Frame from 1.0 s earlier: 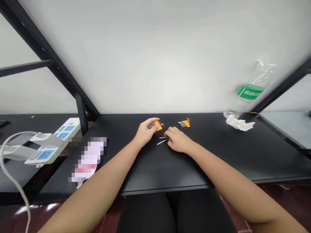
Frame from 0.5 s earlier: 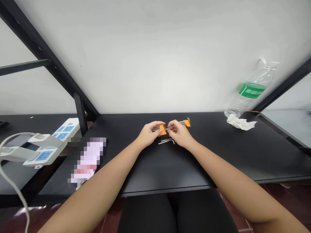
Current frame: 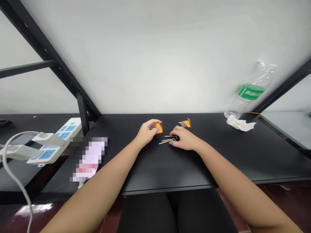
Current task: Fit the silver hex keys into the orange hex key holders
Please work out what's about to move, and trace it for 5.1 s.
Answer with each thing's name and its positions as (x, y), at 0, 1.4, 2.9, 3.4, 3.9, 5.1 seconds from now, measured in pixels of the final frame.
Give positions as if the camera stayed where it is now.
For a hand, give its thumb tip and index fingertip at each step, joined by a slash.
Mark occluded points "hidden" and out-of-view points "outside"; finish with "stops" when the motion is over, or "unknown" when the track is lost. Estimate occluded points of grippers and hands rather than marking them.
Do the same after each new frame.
left hand: (159, 130)/(162, 124) (161, 132)/(165, 126) (157, 129)/(161, 123) (158, 127)/(160, 123) (159, 128)/(161, 123) (165, 130)/(165, 126)
right hand: (172, 142)/(171, 138) (170, 136)/(171, 135) (177, 140)/(171, 137) unknown

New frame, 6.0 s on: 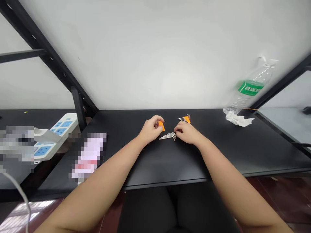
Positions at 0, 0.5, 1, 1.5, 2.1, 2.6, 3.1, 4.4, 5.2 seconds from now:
orange hex key holder: (161, 126) (162, 127) (162, 126) (165, 129) (161, 127) (160, 127) (158, 119) (165, 125) (159, 120)
largest silver hex key: (167, 138) (167, 138) (167, 138) (167, 138) (167, 138) (167, 138) (168, 131) (170, 130) (165, 123)
thinnest silver hex key: hidden hidden hidden (169, 126) (175, 131) hidden hidden hidden hidden
left hand: (160, 129)/(163, 123) (160, 129)/(163, 124) (160, 129)/(163, 124) (166, 132)/(168, 126) (159, 130)/(162, 125) (159, 129)/(162, 124) (158, 121)/(158, 115) (168, 128)/(166, 121) (163, 124)/(160, 120)
right hand: (178, 133)/(175, 134) (180, 131)/(176, 132) (177, 135)/(175, 135) (169, 128)/(170, 125) (180, 131)/(178, 131) (173, 137)/(173, 135) (174, 132)/(173, 131) (168, 128)/(169, 126) (177, 134)/(175, 135)

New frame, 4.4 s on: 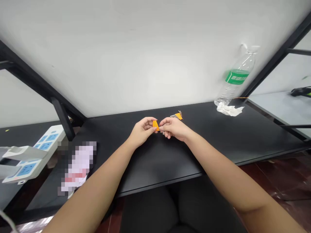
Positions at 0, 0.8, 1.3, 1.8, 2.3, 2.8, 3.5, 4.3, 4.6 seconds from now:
orange hex key holder: (155, 126) (148, 121) (151, 124) (153, 127) (156, 127) (155, 126) (151, 125) (153, 125) (155, 126)
largest silver hex key: (161, 129) (153, 123) (155, 127) (157, 131) (160, 131) hidden hidden hidden hidden
large silver hex key: hidden (162, 134) (160, 125) (161, 128) (161, 127) (159, 127) hidden hidden hidden
medium silver hex key: hidden hidden hidden hidden hidden hidden (163, 131) (160, 125) (162, 125)
left hand: (158, 128)/(156, 121) (153, 124)/(150, 121) (156, 127)/(153, 123) (158, 132)/(155, 127) (159, 130)/(157, 124) (157, 131)/(157, 119) (153, 130)/(154, 119) (155, 130)/(156, 121) (155, 131)/(157, 121)
right hand: (158, 128)/(160, 126) (169, 133)/(168, 134) (168, 125)/(166, 127) (167, 128)/(166, 130) (158, 126)/(161, 128) (157, 125)/(161, 127) (170, 131)/(170, 133) (167, 126)/(165, 127) (167, 126)/(166, 126)

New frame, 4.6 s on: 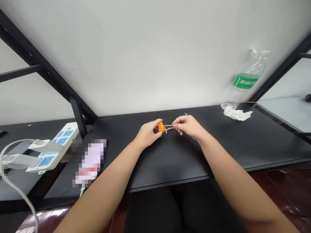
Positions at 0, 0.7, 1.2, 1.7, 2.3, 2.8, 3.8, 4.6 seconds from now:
orange hex key holder: (161, 127) (167, 131) (163, 130) (160, 128) (160, 128) (160, 128) (163, 129) (159, 128)
left hand: (161, 132)/(163, 122) (167, 135)/(169, 127) (163, 134)/(165, 123) (161, 133)/(163, 123) (162, 133)/(163, 123) (162, 132)/(163, 123) (163, 133)/(165, 125) (160, 133)/(162, 123)
right hand: (174, 127)/(173, 127) (168, 129)/(170, 129) (174, 128)/(172, 130) (177, 128)/(174, 129) (178, 130)/(177, 132) (173, 131)/(172, 132) (169, 123)/(169, 125) (176, 134)/(175, 134)

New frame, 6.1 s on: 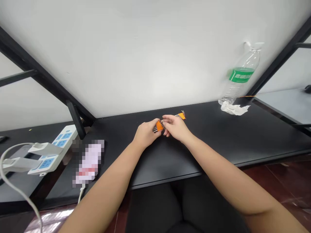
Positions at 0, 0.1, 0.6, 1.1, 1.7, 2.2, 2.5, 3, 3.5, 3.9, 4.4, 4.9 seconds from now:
right hand: (162, 124)/(160, 117) (161, 128)/(159, 116) (163, 125)/(161, 117) (163, 136)/(154, 121) (160, 124)/(159, 124) (163, 124)/(163, 126) (175, 124)/(174, 126) (176, 135)/(176, 135) (171, 129)/(169, 128) (171, 128)/(169, 127) (162, 123)/(165, 123) (174, 122)/(172, 123)

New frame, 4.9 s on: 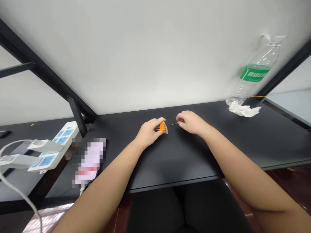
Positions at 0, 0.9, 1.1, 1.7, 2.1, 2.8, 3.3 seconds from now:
right hand: (178, 122)/(177, 123) (175, 130)/(175, 128) (175, 130)/(173, 127) stops

